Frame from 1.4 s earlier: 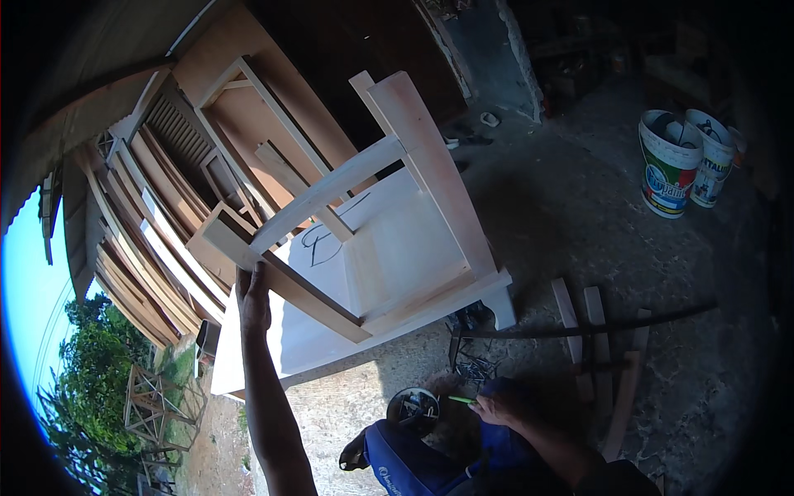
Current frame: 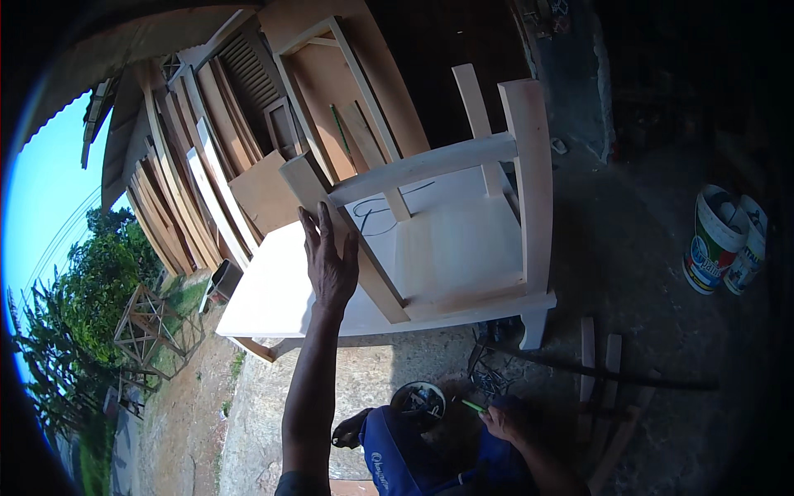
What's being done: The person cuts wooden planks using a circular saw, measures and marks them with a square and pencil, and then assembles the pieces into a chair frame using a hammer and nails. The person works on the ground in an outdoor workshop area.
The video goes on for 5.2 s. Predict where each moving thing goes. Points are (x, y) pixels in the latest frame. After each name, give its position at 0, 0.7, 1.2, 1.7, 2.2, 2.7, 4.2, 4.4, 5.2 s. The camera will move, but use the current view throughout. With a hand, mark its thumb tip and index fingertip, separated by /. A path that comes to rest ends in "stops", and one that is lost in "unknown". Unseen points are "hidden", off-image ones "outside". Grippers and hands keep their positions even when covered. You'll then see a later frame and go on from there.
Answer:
wooden chair frame: (440, 242) (440, 242) (440, 242) (439, 246) (433, 235) (433, 235) (415, 231) (451, 224) (487, 223)
green-handled hammer: (471, 405) (471, 404) (534, 393) hidden hidden hidden hidden hidden hidden
left hand: (354, 234)/(321, 203) (325, 238)/(301, 224) (290, 177)/(270, 167) (289, 165)/(304, 164) (273, 165)/(295, 162) (277, 154)/(301, 150) (288, 329)/(300, 311) (323, 330)/(338, 320) (365, 334)/(377, 326)
right hand: (481, 415)/(493, 418) (482, 416)/(494, 418) (539, 406)/(542, 407) (539, 435)/(541, 432) (548, 411)/(551, 407) (557, 238)/(554, 226) (389, 158)/(419, 140) (396, 177)/(424, 152) (407, 201)/(431, 167)

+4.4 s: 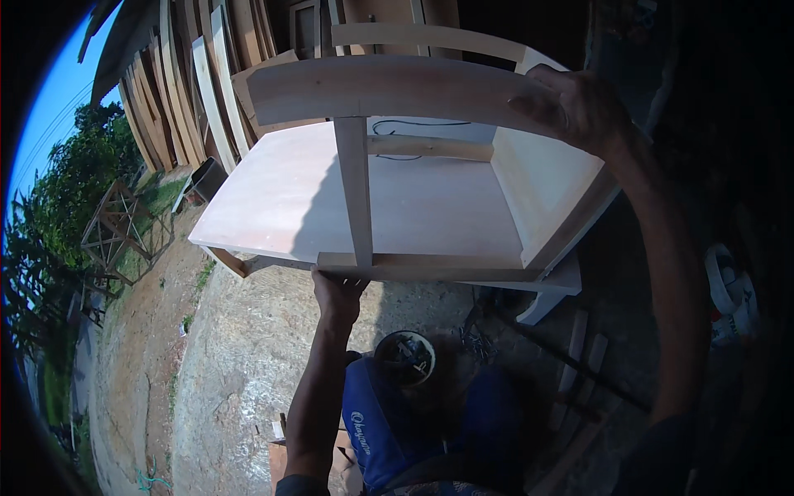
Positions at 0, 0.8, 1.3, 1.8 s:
wooden chair frame: (527, 180) (550, 191) (551, 188) (556, 188)
left hand: (323, 259)/(341, 249) (368, 271)/(382, 263) (354, 277)/(344, 267) (410, 273)/(406, 243)
right hand: (512, 107)/(534, 92) (505, 138)/(533, 111) (533, 121)/(536, 100) (480, 306)/(477, 296)

